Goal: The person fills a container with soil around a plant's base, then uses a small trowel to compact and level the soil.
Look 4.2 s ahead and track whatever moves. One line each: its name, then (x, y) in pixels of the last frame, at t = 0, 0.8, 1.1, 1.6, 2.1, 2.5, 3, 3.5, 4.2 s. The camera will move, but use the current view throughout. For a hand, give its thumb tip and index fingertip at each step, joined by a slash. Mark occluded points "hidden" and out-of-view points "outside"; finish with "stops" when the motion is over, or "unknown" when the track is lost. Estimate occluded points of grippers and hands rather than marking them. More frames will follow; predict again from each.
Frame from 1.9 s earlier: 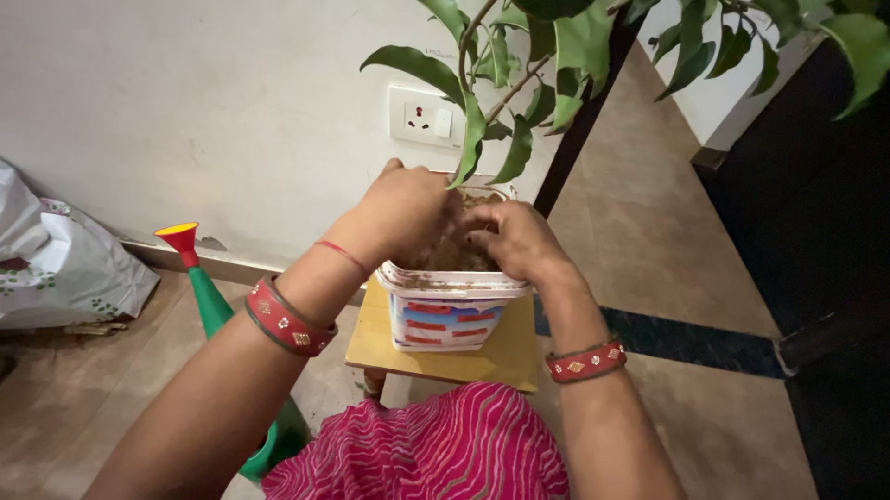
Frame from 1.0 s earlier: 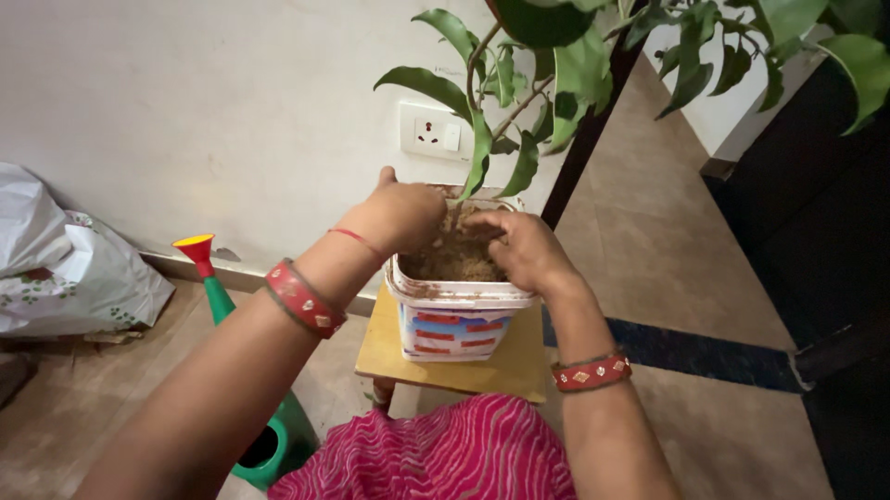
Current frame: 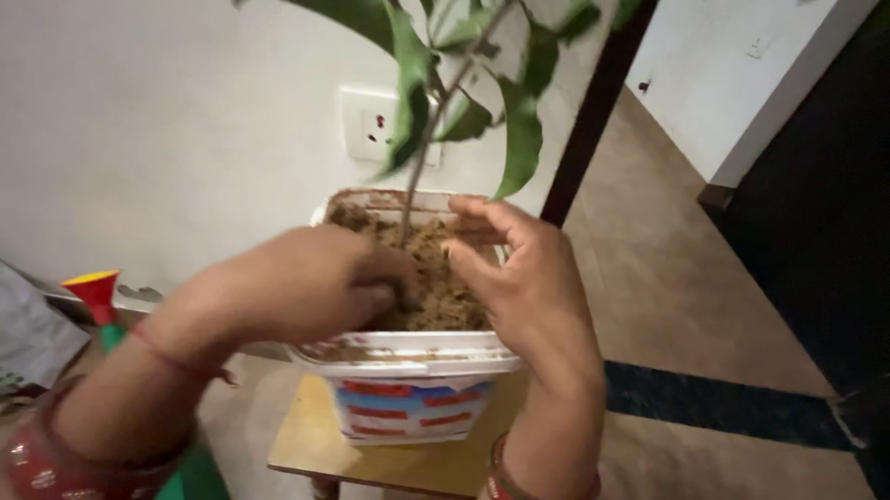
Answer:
left hand: (391, 301)/(404, 299) (430, 320)/(448, 309) (450, 326)/(443, 289) (358, 280)/(383, 296) (461, 285)/(475, 285) (492, 337)/(523, 342) (374, 339)/(398, 360) (474, 275)/(499, 269) (467, 305)/(482, 295)
right hand: (450, 249)/(453, 204) (472, 283)/(452, 238) (477, 280)/(458, 253) (451, 292)/(449, 261) (480, 251)/(454, 218) (490, 236)/(447, 219) (501, 243)/(442, 216) (547, 204)/(458, 203) (521, 212)/(460, 200)

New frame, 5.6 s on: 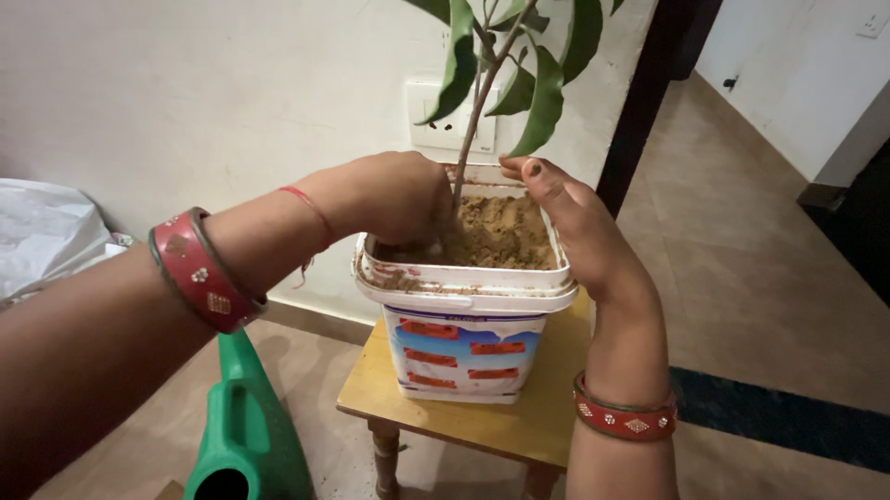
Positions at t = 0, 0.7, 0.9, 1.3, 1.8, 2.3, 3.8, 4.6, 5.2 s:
small metal trowel with red handle: hidden hidden outside outside outside outside (228, 127) (484, 221) (456, 159)
left hand: (429, 247)/(436, 241) (395, 209)/(415, 200) (373, 216)/(399, 204) (164, 399)/(187, 364) outside outside unknown
right hand: (533, 168)/(502, 168) (507, 193)/(513, 202) (448, 216)/(449, 200) (192, 399)/(163, 369) outside outside (393, 153)/(396, 134) (681, 116)/(539, 137) (663, 125)/(526, 143)

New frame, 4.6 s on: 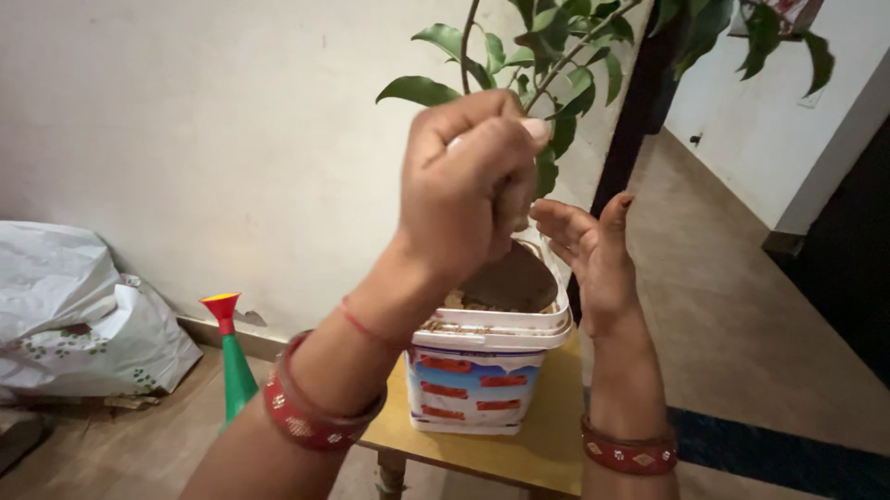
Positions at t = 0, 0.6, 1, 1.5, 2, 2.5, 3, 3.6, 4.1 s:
small metal trowel with red handle: (506, 269) (487, 228) (480, 216) (475, 270) (470, 253) (492, 88) (481, 68) (477, 82) (441, 191)
left hand: (532, 88)/(505, 155) (471, 46)/(482, 123) (525, 67)/(515, 124) (586, 107)/(549, 155) (570, 152)/(538, 181) (609, 83)/(579, 95) (559, 41)/(505, 64) (550, 64)/(498, 62) (480, 48)/(468, 82)
right hand: (634, 201)/(536, 205) (624, 205)/(527, 209) (596, 205)/(514, 218) (590, 206)/(511, 218) (590, 205)/(508, 223) (579, 207)/(503, 225) (574, 210)/(508, 224) (581, 208)/(510, 224) (574, 213)/(509, 225)

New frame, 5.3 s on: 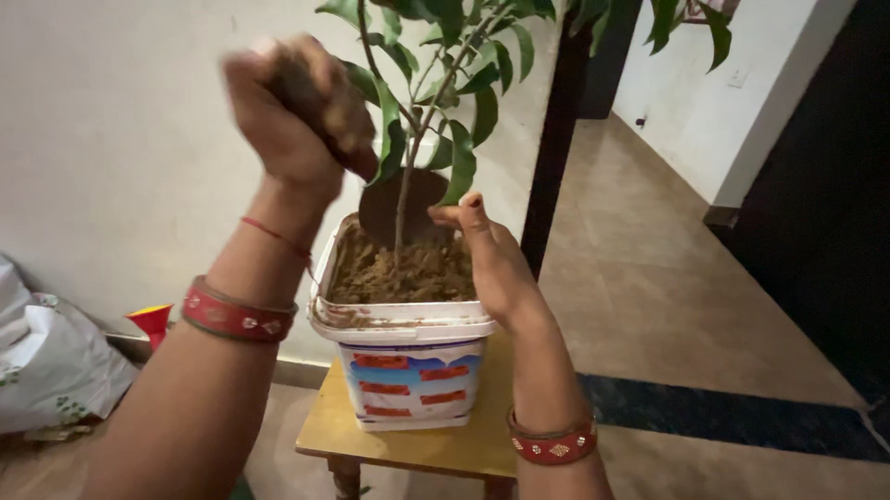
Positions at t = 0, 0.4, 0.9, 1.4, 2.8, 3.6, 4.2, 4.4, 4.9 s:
small metal trowel with red handle: (373, 172) (384, 160) (377, 191) (359, 165) (398, 119) (342, 159) (381, 201) (405, 243) (384, 213)
left hand: (248, 37)/(315, 93) (263, 35)/(328, 101) (314, 71)/(357, 113) (259, 32)/(313, 84) (442, 67)/(436, 91) outside/(383, 64) (328, 21)/(366, 134) (402, 79)/(409, 151) (339, 52)/(365, 120)
right hand: (475, 200)/(433, 209) (470, 202)/(434, 212) (491, 191)/(448, 200) (487, 195)/(455, 198) (476, 189)/(443, 197) (481, 189)/(446, 199) (517, 184)/(433, 200) (525, 183)/(448, 194) (522, 185)/(453, 185)

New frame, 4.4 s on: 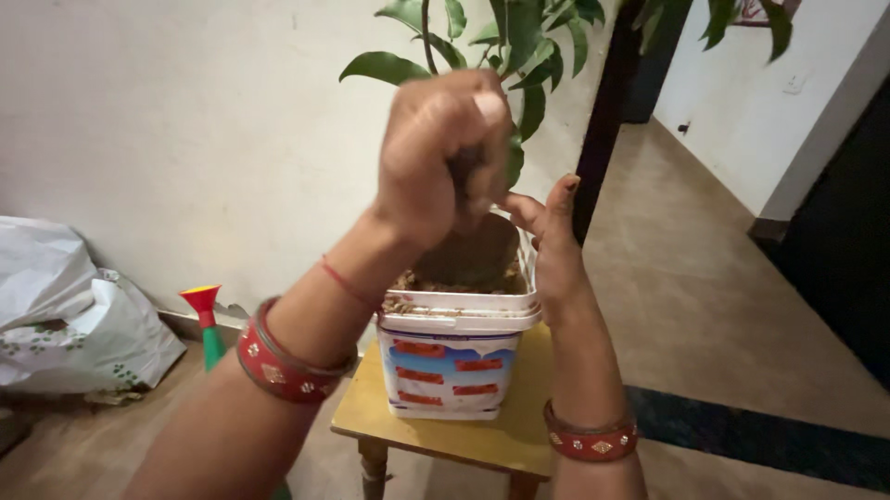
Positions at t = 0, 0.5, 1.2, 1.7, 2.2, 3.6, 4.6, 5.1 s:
small metal trowel with red handle: (470, 233) (448, 204) (475, 236) (483, 223) (447, 197) (425, 227) (336, 145) (430, 173)
left hand: (483, 73)/(479, 144) (420, 48)/(436, 114) (483, 93)/(478, 151) (472, 68)/(483, 139) (359, 21)/(427, 112) (424, 44)/(428, 128) (80, 63)/(247, 95) (328, 52)/(380, 103)
right hand: (579, 183)/(496, 193) (577, 185)/(502, 184) (583, 189)/(516, 177) (585, 188)/(520, 175) (585, 189)/(520, 172) (588, 180)/(516, 171) (589, 180)/(517, 171) (597, 175)/(512, 164)

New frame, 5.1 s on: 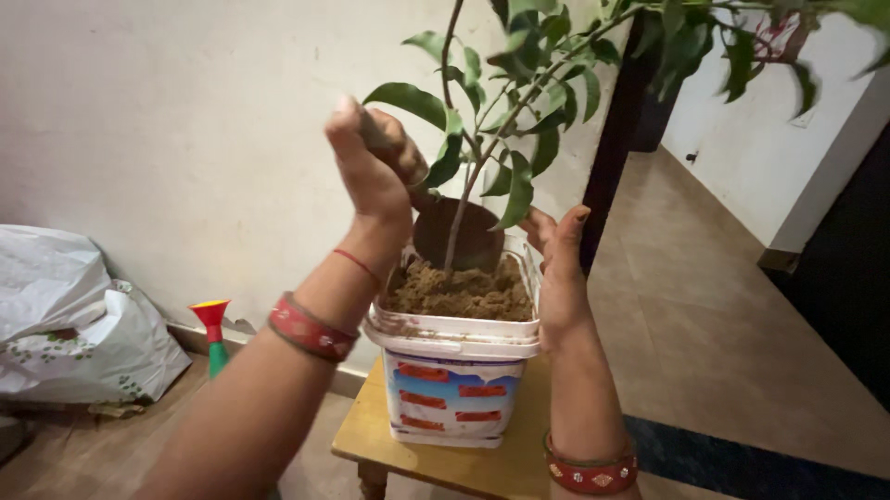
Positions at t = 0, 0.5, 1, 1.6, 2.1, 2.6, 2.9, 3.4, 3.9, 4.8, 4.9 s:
small metal trowel with red handle: (431, 208) (435, 203) (440, 213) (428, 178) (403, 208) (393, 220) (444, 257) (494, 260) (491, 277) (503, 232) (505, 210)
left hand: (339, 98)/(386, 143) (345, 83)/(389, 136) (315, 92)/(381, 142) (281, 59)/(364, 104) (267, 127)/(334, 157) (344, 262)/(391, 221) (323, 399)/(417, 299) (466, 237)/(497, 255) (510, 215)/(487, 279) (487, 111)/(501, 134) (460, 88)/(468, 121)
right hand: (589, 215)/(510, 200) (583, 222)/(512, 208) (576, 223)/(520, 203) (573, 226)/(515, 205) (571, 224)/(516, 205) (572, 219)/(508, 206) (578, 218)/(516, 203) (614, 213)/(533, 199) (606, 222)/(523, 204) (601, 215)/(523, 202) (600, 223)/(522, 206)

